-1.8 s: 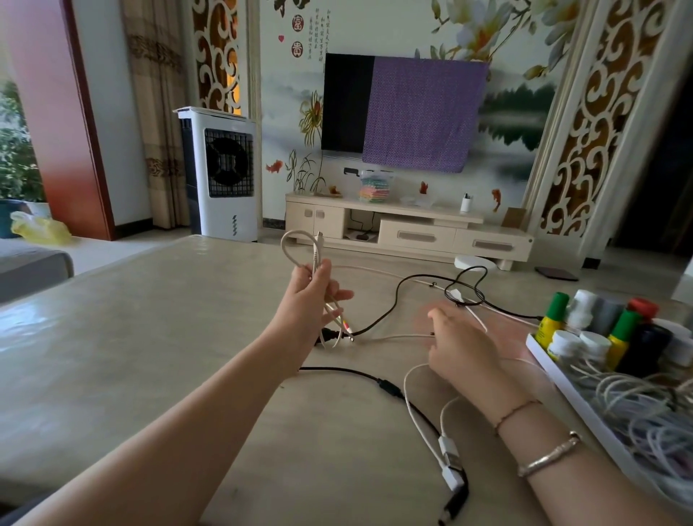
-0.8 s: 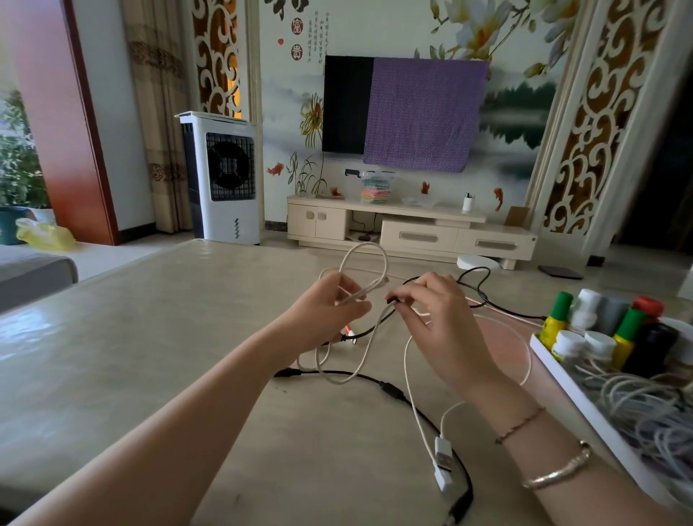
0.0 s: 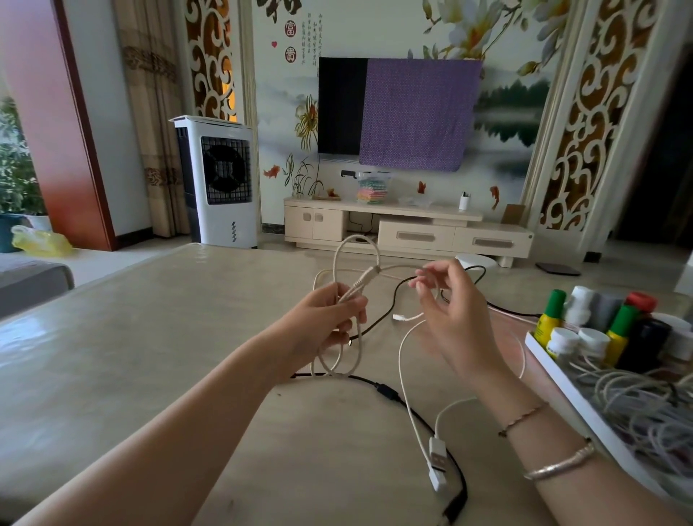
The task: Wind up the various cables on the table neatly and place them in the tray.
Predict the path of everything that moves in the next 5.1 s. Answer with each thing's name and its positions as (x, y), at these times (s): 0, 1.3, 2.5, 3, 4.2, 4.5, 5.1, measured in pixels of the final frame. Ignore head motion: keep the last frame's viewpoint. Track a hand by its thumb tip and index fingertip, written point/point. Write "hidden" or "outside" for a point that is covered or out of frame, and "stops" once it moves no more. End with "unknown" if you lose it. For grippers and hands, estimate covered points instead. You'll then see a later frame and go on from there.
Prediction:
off-white charging cable: (349, 304) (377, 292) (378, 312) (378, 315) (359, 333) (363, 331) (357, 327)
left hand: (368, 301)/(363, 306) (379, 301)/(377, 328) (375, 313)/(367, 312) (387, 309)/(363, 317) (384, 332)/(387, 335) (386, 342)/(382, 333) (381, 323)/(370, 324)
right hand: (419, 282)/(419, 274) (433, 256)/(413, 260) (381, 294)/(386, 300) (383, 308)/(383, 301) (394, 286)/(394, 281) (380, 307)/(379, 301) (366, 315)/(367, 316)

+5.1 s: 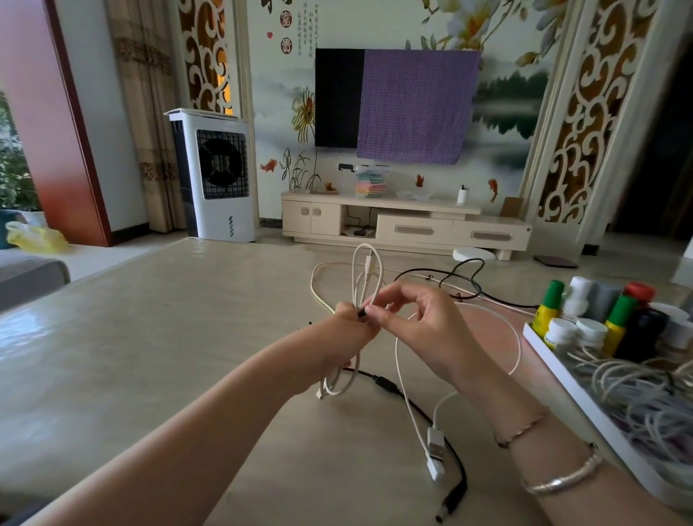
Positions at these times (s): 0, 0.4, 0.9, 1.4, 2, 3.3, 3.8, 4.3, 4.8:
off-white charging cable: (355, 319) (359, 321) (358, 317) (348, 323) (347, 322) (341, 313) (350, 310) (358, 295) (375, 324)
left hand: (380, 315)/(369, 316) (383, 309)/(383, 313) (368, 319)/(374, 317) (365, 306)/(361, 311) (373, 299)/(360, 311) (371, 297)/(362, 310) (378, 292)/(366, 306) (381, 280)/(374, 291) (392, 342)/(361, 347)
right hand: (365, 307)/(366, 308) (375, 298)/(375, 295) (375, 305)/(375, 300) (373, 310)/(379, 312) (391, 314)/(390, 315) (415, 267)/(397, 299) (414, 267)/(394, 278) (411, 264)/(374, 274) (409, 271)/(390, 270)

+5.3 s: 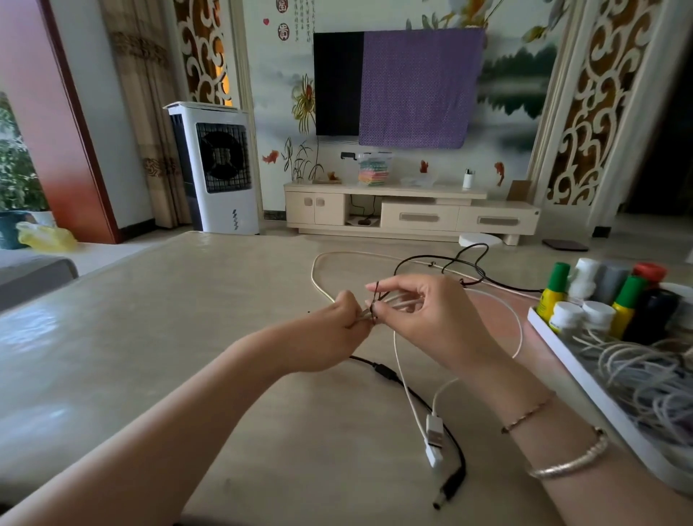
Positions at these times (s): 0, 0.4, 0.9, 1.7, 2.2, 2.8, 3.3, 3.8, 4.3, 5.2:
off-white charging cable: (369, 313) (377, 312) (379, 310) (549, 284) outside outside (639, 371) stops
black two-prong power cord: (442, 259) (442, 259) (442, 259) (442, 259) (442, 259) (442, 259) (442, 259) (442, 259) (393, 279) (380, 260)
left hand: (366, 320)/(352, 326) (397, 310)/(373, 291) (376, 306)/(374, 312) (566, 279)/(561, 288) outside outside (684, 363)/(690, 310) (328, 313)/(355, 295) (335, 316)/(343, 316) (312, 263)/(330, 284)
right hand: (370, 307)/(365, 290) (386, 305)/(389, 312) (414, 277)/(413, 268) (619, 238)/(644, 233) outside outside outside (422, 303)/(393, 289) (374, 313)/(364, 311) (393, 279)/(393, 285)

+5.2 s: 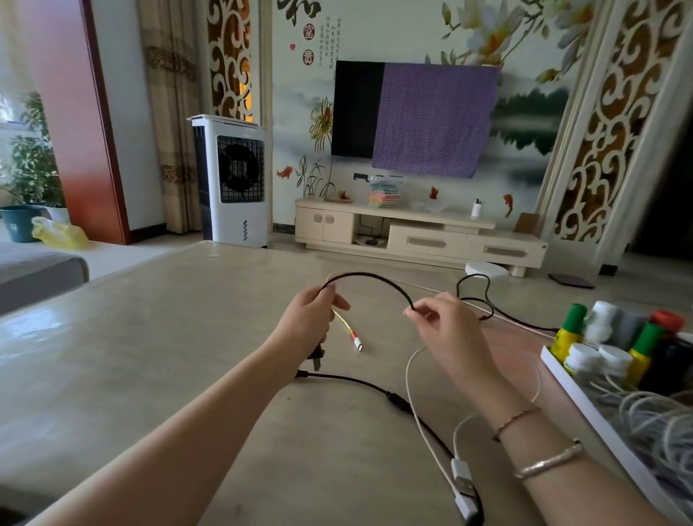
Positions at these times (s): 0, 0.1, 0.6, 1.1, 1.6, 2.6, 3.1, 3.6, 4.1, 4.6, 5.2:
black two-prong power cord: (395, 286) (399, 290) (355, 319) (316, 344) (359, 313) (353, 303) (324, 289) (311, 306) (324, 323) (339, 330) (315, 306)
left hand: (331, 286)/(348, 308) (340, 302)/(356, 308) (357, 291)/(352, 309) (318, 273)/(316, 287) (369, 310)/(366, 324) (386, 307)/(379, 311) (349, 275)/(352, 281) (315, 272)/(316, 296) (341, 314)/(352, 324) (380, 325)/(377, 329) (336, 306)/(349, 305)
right hand: (409, 308)/(408, 313) (397, 302)/(395, 318) (349, 337)/(346, 345) (421, 336)/(410, 338) (391, 293)/(381, 291) (355, 321)/(352, 341) (368, 346)/(357, 325) (384, 335)/(380, 343) (380, 326)/(367, 319) (374, 322)/(361, 305) (414, 284)/(428, 240)

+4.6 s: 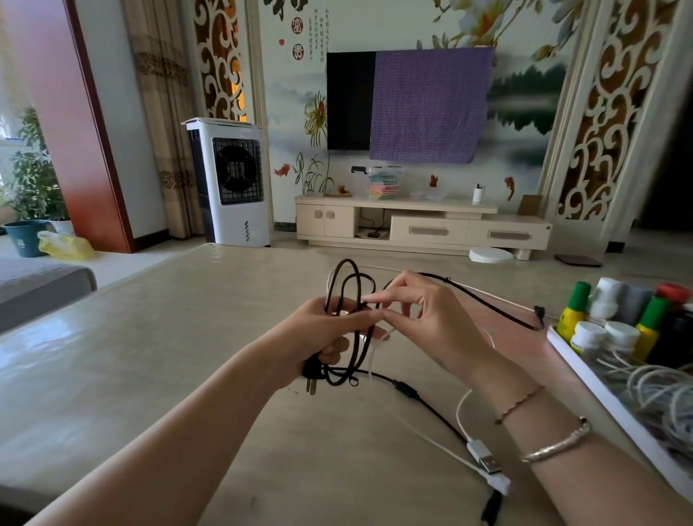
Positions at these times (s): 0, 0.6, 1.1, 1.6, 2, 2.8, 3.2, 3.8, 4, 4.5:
black two-prong power cord: (343, 322) (317, 299) (305, 283) (303, 287) (263, 270) (324, 316) (327, 319) (291, 290) (295, 293) (304, 296)
left hand: (383, 315)/(380, 319) (338, 299)/(351, 296) (325, 276)/(332, 268) (327, 269)/(331, 276) (280, 243)/(278, 259) (364, 308)/(359, 322) (357, 331)/(364, 328) (319, 271)/(330, 278) (328, 282)/(339, 280) (337, 284)/(347, 278)
right hand: (376, 312)/(362, 296) (415, 273)/(426, 228) (351, 270)/(345, 276) (329, 301)/(331, 279) (367, 318)/(372, 321) (353, 299)/(343, 287) (361, 295)/(356, 284) (316, 332)/(318, 329) (325, 322)/(328, 319) (331, 306)/(334, 305)

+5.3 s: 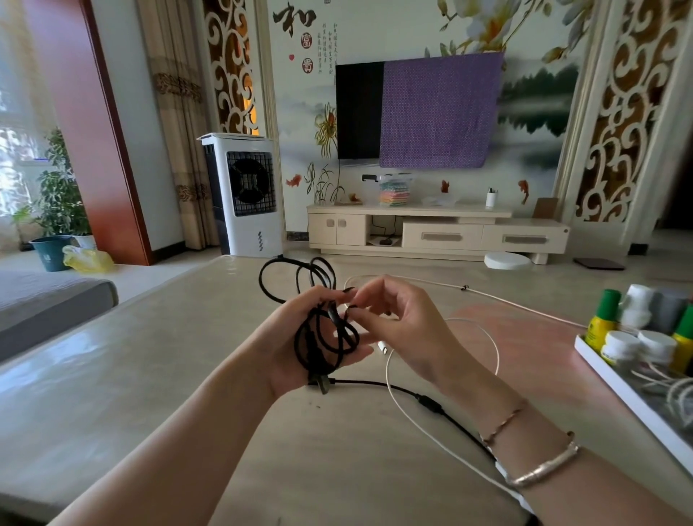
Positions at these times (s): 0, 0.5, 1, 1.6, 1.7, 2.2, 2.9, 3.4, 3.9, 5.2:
black two-prong power cord: (318, 318) (334, 315) (334, 329) (327, 325) (330, 322) (333, 321) (339, 335) (312, 313) (318, 314) (321, 314)
left hand: (351, 301)/(373, 306) (359, 298)/(370, 305) (365, 321)/(365, 331) (344, 305)/(343, 314) (347, 300)/(355, 307) (355, 298)/(357, 310) (366, 317)/(371, 329) (347, 307)/(342, 316) (348, 308)/(344, 321) (353, 317)/(347, 314)
right hand: (349, 312)/(353, 307) (358, 305)/(366, 304) (358, 330)/(373, 311) (381, 289)/(378, 302) (361, 286)/(359, 319) (359, 319)/(357, 305) (360, 328)/(385, 314) (393, 307)/(400, 309) (359, 344)/(354, 349) (387, 315)/(383, 329)

